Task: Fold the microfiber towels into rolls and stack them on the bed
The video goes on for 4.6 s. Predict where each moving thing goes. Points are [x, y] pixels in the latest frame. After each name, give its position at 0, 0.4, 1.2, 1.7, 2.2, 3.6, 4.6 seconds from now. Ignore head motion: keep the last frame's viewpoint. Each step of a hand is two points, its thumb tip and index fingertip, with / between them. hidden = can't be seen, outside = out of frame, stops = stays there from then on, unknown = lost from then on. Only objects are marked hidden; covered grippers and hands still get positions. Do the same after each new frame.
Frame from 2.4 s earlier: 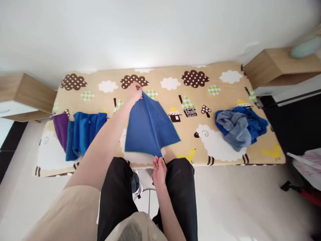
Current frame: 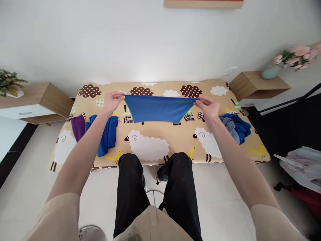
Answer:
blue microfiber towel with green trim: [159, 108] [156, 119] [155, 133] [155, 135] stops
left hand: [127, 97]/[124, 94] [130, 129]/[127, 125] [132, 148]/[130, 146] [132, 150]/[130, 149] [132, 151]/[131, 148] [137, 121]/[137, 121] [149, 122]/[151, 121]
right hand: [194, 100]/[198, 98] [181, 129]/[183, 129] [178, 147]/[183, 148] [177, 149]/[181, 149] [177, 150]/[180, 149] [170, 120]/[172, 120] [161, 122]/[157, 120]

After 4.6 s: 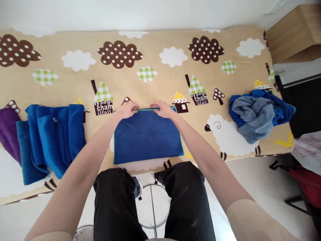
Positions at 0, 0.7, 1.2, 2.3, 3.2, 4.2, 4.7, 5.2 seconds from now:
blue microfiber towel with green trim: [147, 135] [148, 135] [147, 133] [145, 127] [145, 127] [145, 127] [147, 130] [146, 131]
left hand: [136, 111]/[139, 108] [116, 113]/[117, 111] [116, 112]/[117, 111] [134, 115]/[130, 103] [100, 173]/[105, 171] [112, 156]/[114, 159] [111, 154]/[112, 152] [118, 160]/[115, 152]
right hand: [155, 110]/[149, 106] [173, 110]/[172, 110] [173, 106]/[172, 106] [161, 111]/[163, 103] [196, 162]/[192, 159] [178, 148]/[179, 150] [179, 149]/[182, 149] [179, 156]/[178, 150]

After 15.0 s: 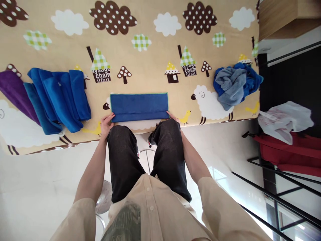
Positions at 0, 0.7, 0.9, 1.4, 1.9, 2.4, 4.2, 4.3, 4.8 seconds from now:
left hand: [114, 123]/[115, 116] [112, 118]/[113, 115] [112, 117]/[113, 114] [111, 115]/[111, 118] [109, 114]/[110, 120] [112, 115]/[111, 118] [111, 116]/[113, 110] [112, 116]/[113, 110] [112, 112]/[112, 113]

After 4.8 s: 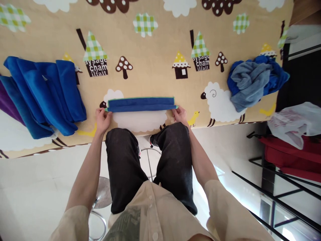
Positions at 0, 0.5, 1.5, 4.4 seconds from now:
blue microfiber towel with green trim: [141, 104] [142, 108] [142, 108] [49, 126]
left hand: [110, 112]/[110, 113] [108, 109]/[108, 117] [110, 111]/[105, 113] outside
right hand: [172, 108]/[171, 108] [174, 105]/[173, 112] [172, 106]/[173, 110] [80, 130]/[81, 123]

